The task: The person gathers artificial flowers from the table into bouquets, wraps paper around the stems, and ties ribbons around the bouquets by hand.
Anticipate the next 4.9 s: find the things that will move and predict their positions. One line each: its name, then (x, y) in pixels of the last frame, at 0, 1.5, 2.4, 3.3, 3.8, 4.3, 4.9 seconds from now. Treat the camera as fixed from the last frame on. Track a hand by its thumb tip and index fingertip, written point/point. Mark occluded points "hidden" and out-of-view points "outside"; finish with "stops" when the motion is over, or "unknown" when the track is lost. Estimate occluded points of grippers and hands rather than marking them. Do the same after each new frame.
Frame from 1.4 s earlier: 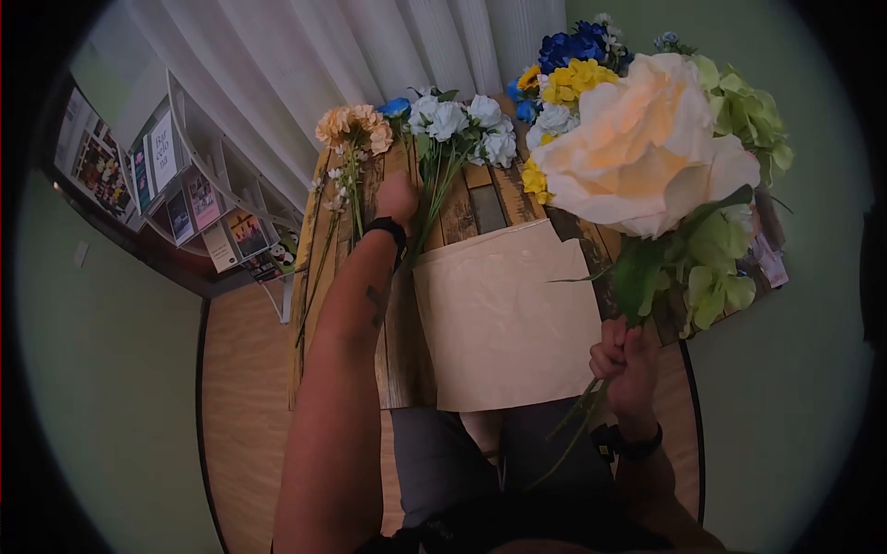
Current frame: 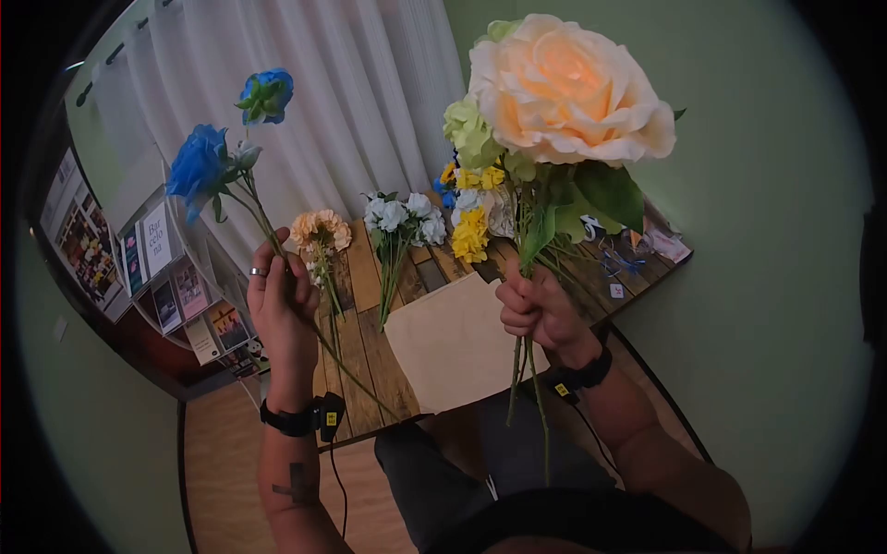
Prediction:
bouquet of green hydrangeas, daisies and peach rose: (547, 173) (429, 194) (296, 295) (287, 324) (308, 298) stops
blue rose stem: (236, 166) (342, 255) (278, 372) (308, 238) (336, 163) (344, 164) (354, 165)
left hand: (281, 256)/(286, 230) (416, 365)/(405, 349) (375, 347)/(384, 340) (364, 349)/(380, 348) (382, 360)/(393, 363) (399, 369)/(400, 369) (381, 368)/(391, 373)
right hand: (531, 270)/(527, 295) (427, 361)/(425, 379) (395, 385)/(393, 361) (406, 366)/(390, 373) (412, 369)/(401, 402) (422, 376)/(410, 407) (421, 385)/(403, 412)

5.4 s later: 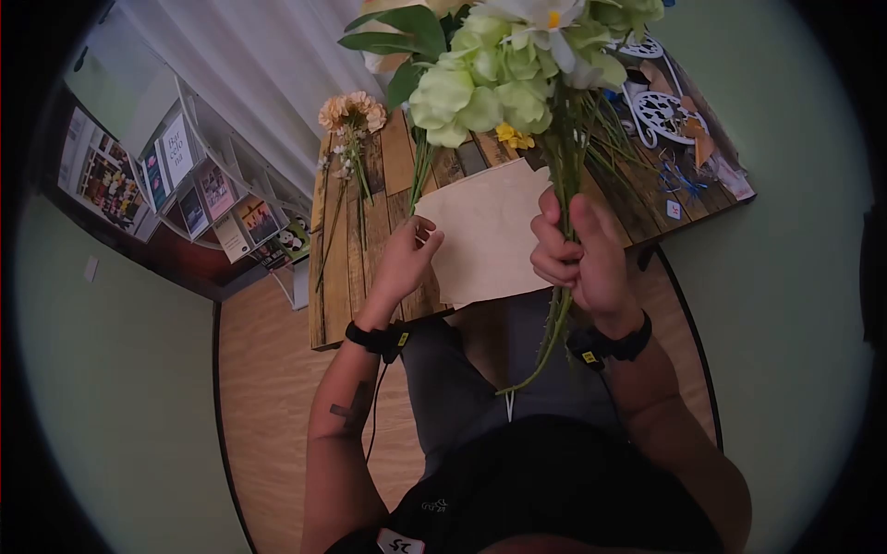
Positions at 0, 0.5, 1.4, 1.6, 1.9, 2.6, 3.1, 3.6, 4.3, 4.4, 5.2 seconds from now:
bouquet of green hydrangeas, daisies and peach rose: (527, 76) (570, 70) (493, 98) (451, 93) (427, 118) (273, 252) (294, 199) (297, 231) (293, 261) (295, 260) (301, 270)
blue rose stem: outside outside outside outside outside (322, 32) outside (353, 27) (345, 67) (357, 68) (365, 78)
brown wrapping paper sheet: (488, 233) (475, 248) (406, 263) (354, 268) (223, 289) (248, 102) (423, 175) (452, 191) (403, 208) (411, 205) (402, 226)
left hand: (443, 233)/(434, 226) (444, 256)/(426, 234) (377, 287)/(380, 275) (353, 278)/(362, 265) (284, 249)/(305, 218) (350, 274)/(345, 237) (395, 257)/(364, 231) (411, 248)/(375, 228) (419, 259)/(394, 234) (421, 259)/(399, 234) unknown
right hand: (584, 192)/(550, 224) (626, 192)/(597, 218) (561, 216)/(531, 248) (536, 230)/(505, 266) (506, 260)/(474, 300) (413, 318)/(412, 348) (413, 291)/(400, 323) (445, 292)/(428, 290) (428, 306)/(445, 327) (431, 306)/(450, 330) (439, 319)/(467, 346)

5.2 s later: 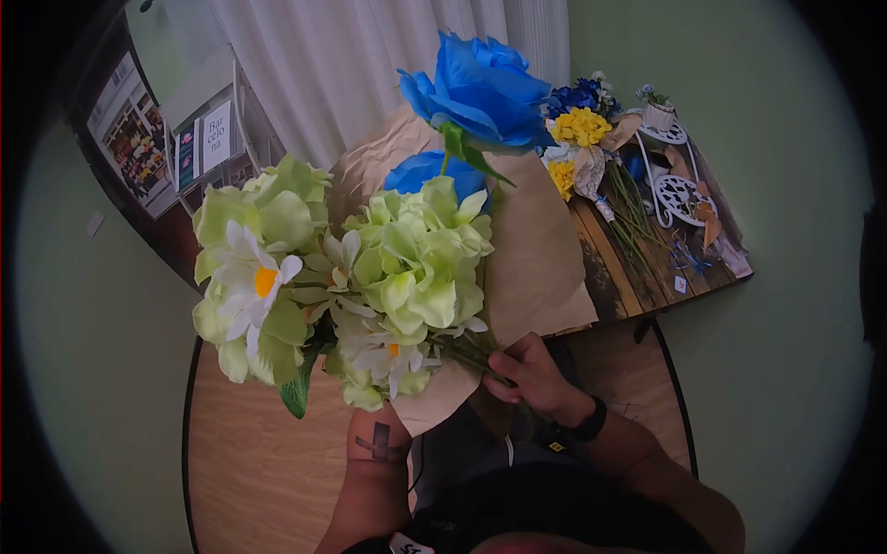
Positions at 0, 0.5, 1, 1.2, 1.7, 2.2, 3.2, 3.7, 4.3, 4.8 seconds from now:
bouquet of green hydrangeas, daisies and peach rose: (360, 284) (375, 289) (371, 295) (373, 286) (433, 254) (453, 215) (433, 252) (391, 287) (376, 305) (377, 241)
blue rose stem: (464, 122) (490, 127) (472, 134) (477, 131) (540, 110) (553, 92) (532, 98) (519, 129) (507, 149) (543, 84)
brown wrapping paper sheet: (524, 256) (533, 267) (530, 272) (528, 271) (542, 297) (530, 310) (537, 297) (532, 278) (535, 279) (553, 262)
right hand: (489, 353)/(509, 381) (496, 351)/(484, 346) (496, 353)/(484, 341) (497, 354)/(486, 341) (516, 339)/(504, 325) (536, 323)/(526, 312) (512, 336)/(501, 319) (503, 350)/(490, 335) (500, 349)/(494, 342) (510, 322)/(499, 320)

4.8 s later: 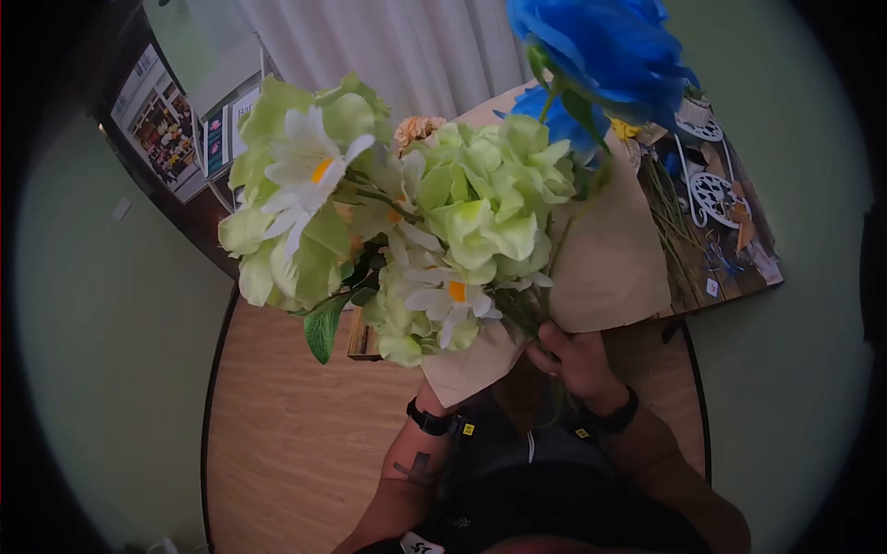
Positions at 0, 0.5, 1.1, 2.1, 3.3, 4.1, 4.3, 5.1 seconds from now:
bouquet of green hydrangeas, daisies and peach rose: (409, 235) (404, 251) (384, 266) (380, 262) (549, 207) (614, 350) (611, 336) (416, 183)
blue rose stem: (582, 76) (531, 95) (527, 107) (481, 100) (724, 203) (689, 428) (684, 393) (533, 89)
brown wrapping paper sheet: (589, 263) (564, 273) (557, 279) (558, 291) (608, 338) (529, 448) (532, 432) (503, 283)
left hand: (507, 327)/(498, 310) (493, 345)/(487, 331) (479, 340)/(475, 330) (521, 336)/(526, 330) (541, 349)/(543, 339) (530, 426)/(564, 404) (529, 417)/(544, 407) (473, 287)/(476, 277)
right hand: (542, 324)/(531, 321) (530, 336)/(515, 327) (521, 334)/(512, 332) (513, 333)/(504, 349) (679, 169)/(643, 141) (592, 297)/(557, 254) (579, 284)/(549, 246) (651, 232)/(634, 237)

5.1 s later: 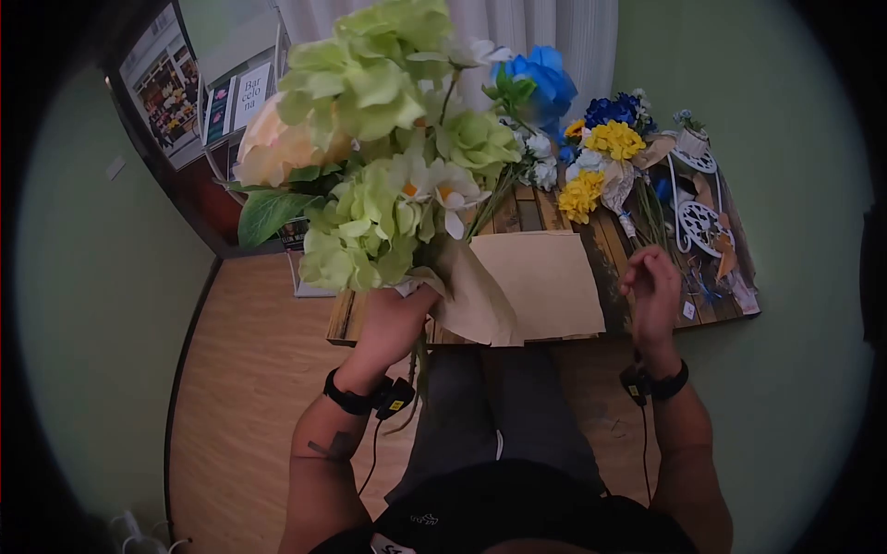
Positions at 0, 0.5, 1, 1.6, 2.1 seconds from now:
bouquet of green hydrangeas, daisies and peach rose: (388, 173) (321, 182) (332, 223) (339, 214) (395, 182)
blue rose stem: (529, 86) (437, 26) (466, 43) (518, 55) (531, 66)
brown wrapping paper sheet: (468, 294) (485, 253) (511, 253) (533, 263) (531, 267)
left hand: (435, 293)/(440, 283) (432, 298)/(443, 279) (460, 315)/(467, 311) (474, 327)/(476, 322) (486, 343)/(490, 318)
right hand: (642, 258)/(622, 261) (448, 367)/(449, 356) (461, 351)/(453, 332) (470, 352)/(455, 344) (484, 339)/(467, 342)

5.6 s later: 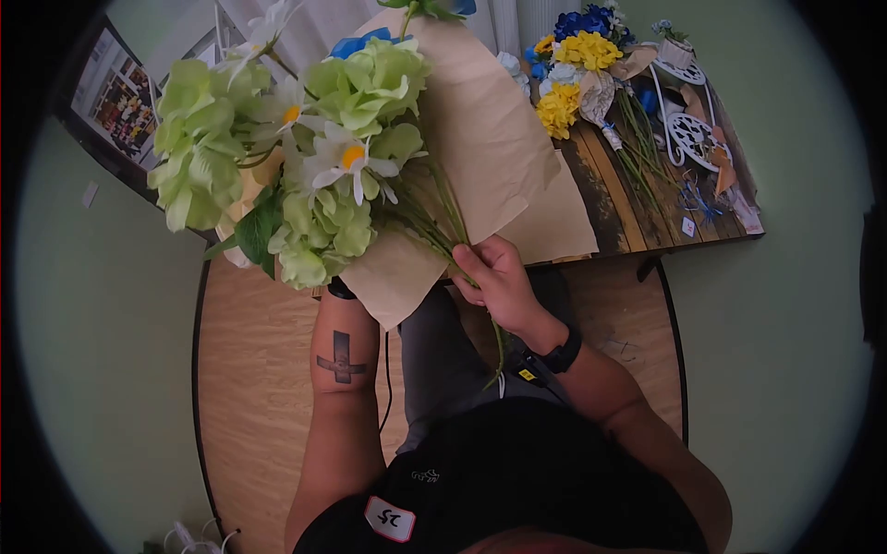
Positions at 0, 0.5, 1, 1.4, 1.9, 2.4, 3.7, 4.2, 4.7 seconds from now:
bouquet of green hydrangeas, daisies and peach rose: (312, 159) (340, 129) (305, 170) (306, 156) (293, 170) (316, 179) (362, 115) (377, 106) (355, 62)
blue rose stem: (395, 28) outside (401, 11) (424, 18) (418, 51) (476, 12) (674, 33) (630, 2) outside
brown wrapping paper sheet: (464, 173) (518, 164) (503, 179) (489, 181) (490, 201) (524, 222) (555, 207) (573, 192) (521, 165)
right hand: (460, 245)/(450, 260) (483, 241)/(476, 261) (469, 258)/(462, 273) (461, 264)/(449, 263) (498, 277)/(488, 238) (623, 272)/(563, 214) (672, 120)/(577, 117) (582, 205)/(568, 180) (514, 287)/(498, 193)

